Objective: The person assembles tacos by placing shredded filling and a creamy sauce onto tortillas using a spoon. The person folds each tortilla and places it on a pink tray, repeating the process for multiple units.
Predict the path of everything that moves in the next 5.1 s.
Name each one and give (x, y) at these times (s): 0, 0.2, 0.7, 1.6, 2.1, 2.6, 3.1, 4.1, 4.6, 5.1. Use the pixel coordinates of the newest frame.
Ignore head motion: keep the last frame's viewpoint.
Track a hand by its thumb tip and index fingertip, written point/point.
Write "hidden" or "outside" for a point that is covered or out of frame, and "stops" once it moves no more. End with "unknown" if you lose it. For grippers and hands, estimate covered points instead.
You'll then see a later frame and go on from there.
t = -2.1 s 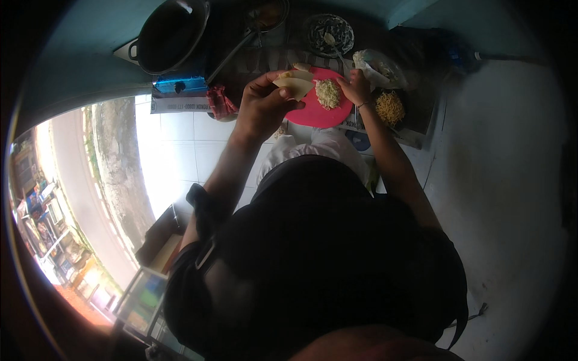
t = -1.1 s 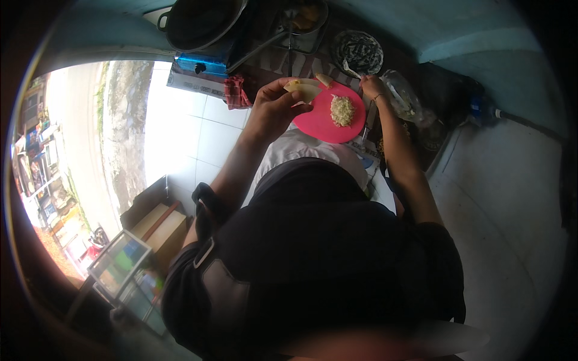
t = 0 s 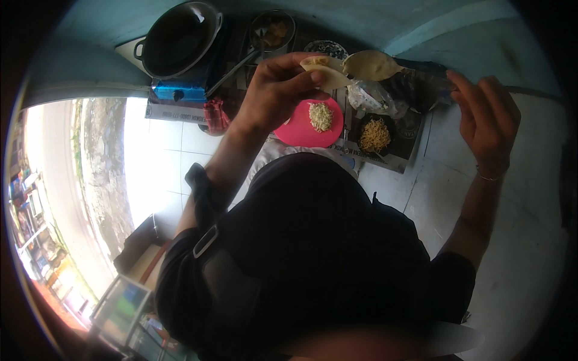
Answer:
folded tortilla with shredded filling: (327, 72) (329, 77) (327, 82) (327, 81) (325, 73) (332, 75) (325, 61) (323, 53) (325, 56) (300, 77)
metal spoon: (400, 69) (399, 77) (404, 88) (415, 101) (420, 92) (423, 94) (423, 77) (400, 95) (439, 76) (338, 79)
left hand: (313, 74)/(326, 61) (316, 79)/(329, 65) (309, 83)/(326, 67) (306, 84)/(325, 67) (302, 77)/(321, 62) (311, 78)/(329, 61) (326, 80)/(331, 50) (333, 59)/(331, 43) (335, 62)/(331, 49) (308, 77)/(306, 73)
right hand: (454, 89)/(453, 71) (455, 96)/(454, 77) (468, 110)/(468, 90) (478, 124)/(485, 106) (481, 134)/(490, 113) (477, 143)/(480, 126) (479, 130)/(482, 122) (441, 145)/(445, 141) (469, 119)/(470, 114) (348, 83)/(342, 84)

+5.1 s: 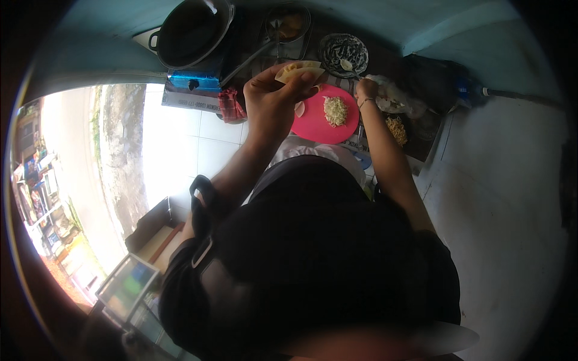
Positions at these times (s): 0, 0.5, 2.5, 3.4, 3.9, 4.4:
folded tortilla with shredded filling: (300, 72) (301, 81) (322, 110) (317, 121) (310, 114) (308, 106)
metal spoon: (354, 73) hidden (313, 96) stops
left hand: (306, 73)/(308, 68) (306, 85)/(306, 75) (325, 137)/(319, 101) (322, 145)/(318, 114) (308, 134)/(303, 104) (306, 130)/(301, 101)
right hand: (365, 78)/(359, 79) (334, 86)/(341, 65) (342, 117)/(352, 99) (335, 127)/(344, 111) (345, 128)/(356, 98) (350, 109)/(360, 94)

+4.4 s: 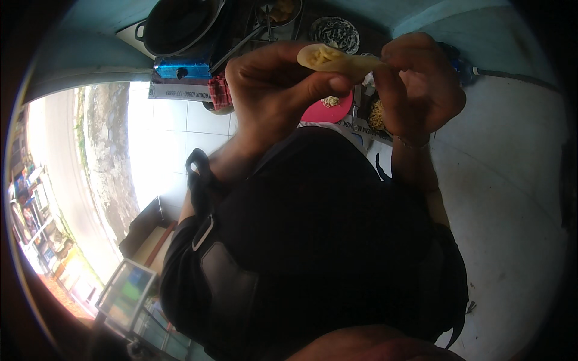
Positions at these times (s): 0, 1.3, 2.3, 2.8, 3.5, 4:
folded tortilla with shredded filling: (338, 61) (342, 60) (356, 103) (360, 98) (356, 73) (357, 70)
left hand: (339, 83)/(333, 56) (325, 69)/(340, 60) (344, 115)/(356, 95) (347, 111)/(356, 90) (355, 98)/(348, 63) (360, 99)/(353, 62)
right hand: (377, 67)/(387, 53) (389, 132)/(386, 67) (386, 180)/(345, 60) (398, 158)/(371, 41) (374, 87)/(385, 61) (378, 78)/(389, 65)

